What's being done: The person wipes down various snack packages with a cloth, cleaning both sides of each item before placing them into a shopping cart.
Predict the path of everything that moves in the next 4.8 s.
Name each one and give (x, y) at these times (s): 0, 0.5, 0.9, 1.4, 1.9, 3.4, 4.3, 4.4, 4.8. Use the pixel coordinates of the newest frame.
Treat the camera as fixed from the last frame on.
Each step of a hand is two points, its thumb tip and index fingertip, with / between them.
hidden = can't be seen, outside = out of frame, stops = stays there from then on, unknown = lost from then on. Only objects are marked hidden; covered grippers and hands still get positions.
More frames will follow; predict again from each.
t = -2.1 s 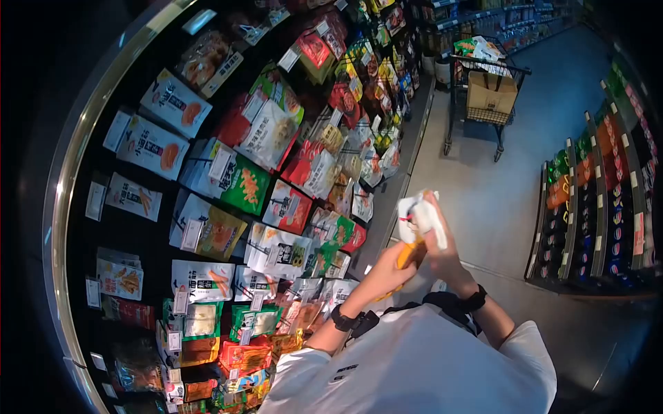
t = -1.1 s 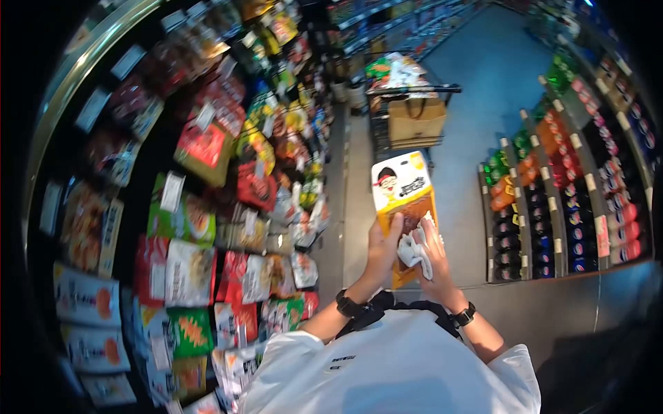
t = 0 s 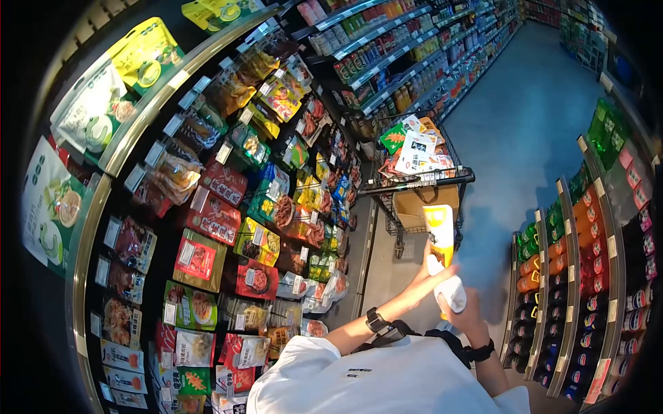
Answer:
white cloth: (450, 293) (462, 205) (460, 128) (455, 133) (456, 120) (417, 143) (427, 151) (430, 141) (440, 125)
yellow and white snack pack: (440, 236) (471, 220) (472, 191) (452, 157) (439, 165) (389, 174) (387, 193) (393, 190) (418, 178)
left hand: (454, 266)/(443, 239) (454, 180)/(477, 190) (445, 139)/(463, 147) (426, 110)/(442, 114) (442, 116)/(438, 116) (387, 133)/(391, 136) (383, 150)/(385, 152) (386, 148)/(388, 149) (417, 128)/(416, 133)
right hand: (439, 300)/(444, 294) (467, 223)/(466, 195) (451, 153)/(462, 136) (451, 137)/(452, 135) (453, 119)/(450, 121) (422, 150)/(413, 136) (425, 159)/(413, 148) (424, 149)/(419, 138) (437, 127)/(432, 126)

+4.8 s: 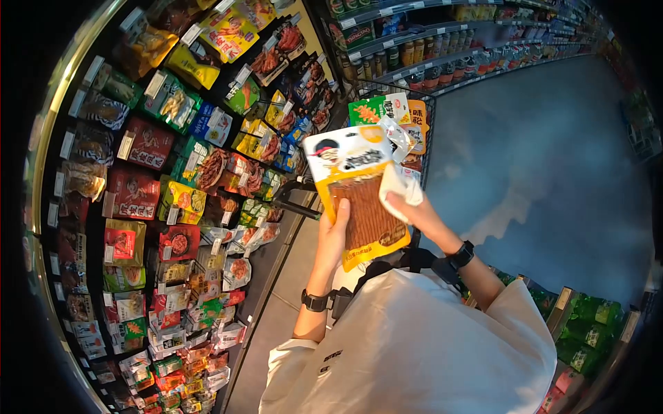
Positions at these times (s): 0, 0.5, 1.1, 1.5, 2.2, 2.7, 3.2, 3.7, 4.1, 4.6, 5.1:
white cloth: (400, 189) (423, 189) (387, 208) (307, 332) (253, 401) (209, 389) (204, 400) (186, 405) (159, 403) (151, 401) (156, 404)
yellow and white snack pack: (359, 197) (380, 200) (371, 150) stops
left hand: (347, 201)/(351, 192) (386, 195)/(387, 189) (344, 278)/(347, 267) (299, 360)/(304, 349) (251, 405)/(250, 397) (206, 397)/(208, 392) outside outside outside (154, 405)/(152, 404) (158, 410)/(157, 408)
right hand: (389, 197)/(388, 179) (421, 197)/(416, 185) (384, 204)/(378, 199) (304, 335)/(299, 325) (253, 404)/(255, 401) (211, 389)/(213, 388) (204, 402)/(205, 400) (188, 408)/(187, 405) (160, 404)/(157, 401) (153, 403)/(146, 398) (158, 406)/(152, 401)

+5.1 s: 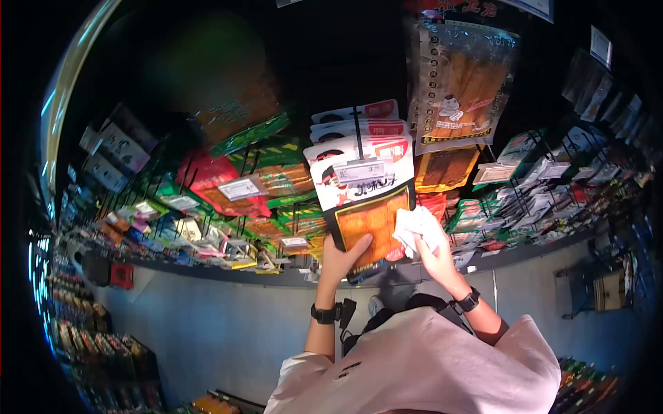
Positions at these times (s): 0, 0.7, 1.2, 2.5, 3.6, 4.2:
white cloth: (416, 230) (520, 308) (561, 368) (613, 321) (632, 315) (640, 309)
black and white pack of orange snacks: (366, 207) (513, 289) (551, 373) (614, 314) (637, 301) (641, 296)
left hand: (368, 238)/(362, 229) (489, 320)/(503, 300) (545, 376)/(561, 377) (613, 307)/(608, 318) (638, 293)/(632, 289) (645, 293)/(640, 302)
right hand: (418, 237)/(419, 211) (517, 314)/(534, 294) (567, 368)/(563, 358) (609, 318)/(617, 313) (633, 314)/(631, 314) (639, 308)/(641, 311)

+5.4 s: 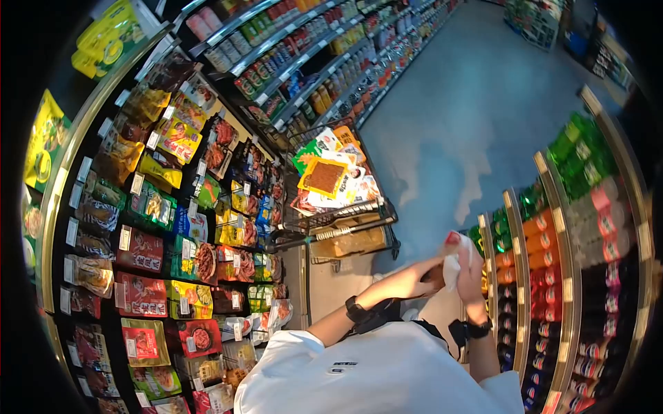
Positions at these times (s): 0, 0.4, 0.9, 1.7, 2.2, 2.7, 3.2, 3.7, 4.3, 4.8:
white cloth: (455, 265) (397, 230) (406, 178) (381, 142) (376, 109) (371, 128) (351, 161) (339, 270) (294, 405) outside
black and white pack of orange snacks: (440, 264) (439, 241) (387, 191) (360, 170) (349, 199) (354, 201) (314, 164) (314, 164) hidden hidden
left hand: (437, 284)/(452, 260) (387, 238)/(409, 229) (336, 160)/(334, 142) (364, 137)/(334, 153) (350, 132)/(352, 137) (357, 134)/(353, 140) (284, 198)/(268, 196) outside outside unknown
right hand: (462, 249)/(451, 242) (400, 208)/(398, 212) (413, 151)/(402, 167) (374, 138)/(376, 143) (377, 103)/(370, 110) (370, 135)/(362, 134) (341, 154)/(340, 159) (324, 270)/(320, 265) (291, 412)/(291, 406) outside

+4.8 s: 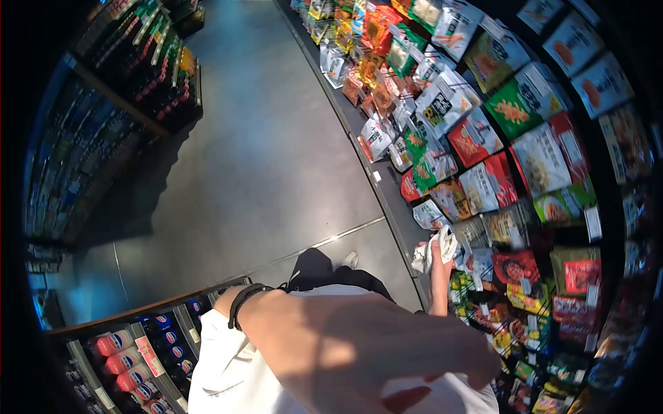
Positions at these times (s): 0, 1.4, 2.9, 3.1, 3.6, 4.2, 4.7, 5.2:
white cloth: (435, 249) (388, 69) (379, 49) (369, 52) (347, 118) (320, 235) (354, 196) (323, 325)
green and white snack pack: (425, 10) (425, 10) (375, 11) (380, 19) (331, 63) (310, 117) (389, 131) (341, 306)
left hand: (377, 378)/(421, 347) (357, 43)/(357, 43) (382, 49)/(389, 58) (385, 52)/(390, 63) (331, 114)/(368, 128) (314, 170)/(326, 201) (371, 202)/(358, 223) (361, 312)/(345, 321)
right hand: (436, 241)/(433, 237) (386, 64)/(383, 69) (375, 50)/(383, 48) (357, 54)/(374, 49) (339, 119)/(362, 123) (316, 221)/(327, 236) (343, 187)/(361, 206) (317, 308)/(323, 332)

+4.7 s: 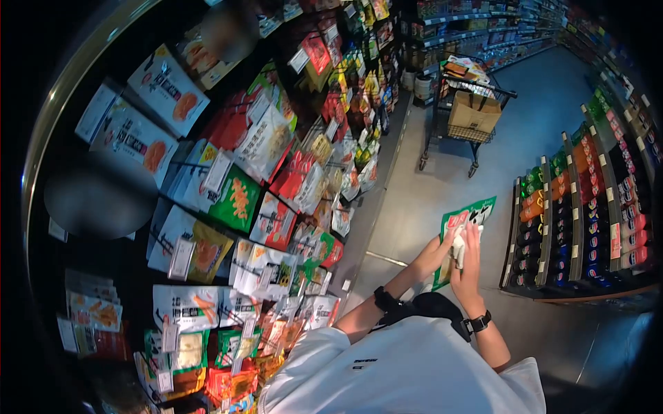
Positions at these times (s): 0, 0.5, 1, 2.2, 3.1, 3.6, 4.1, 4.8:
white cloth: (459, 243) (522, 182) (525, 159) (528, 104) (533, 80) (513, 65) (508, 65) (541, 71)
green and white snack pack: (461, 236) (527, 173) (538, 131) (531, 62) (538, 57) (517, 39) (510, 34) (550, 52)
left hand: (451, 231)/(462, 228) (498, 172)/(502, 178) (505, 125)/(517, 133) (524, 86)/(519, 93) (520, 64)/(530, 78) (500, 51)/(513, 61) (496, 50)/(509, 60) (539, 75)/(539, 66)
right hand: (457, 258)/(464, 230) (519, 194)/(523, 178) (522, 174)/(521, 156) (529, 107)/(533, 102) (531, 88)/(530, 73) (511, 73)/(507, 60) (506, 74)/(501, 59) (541, 76)/(540, 67)

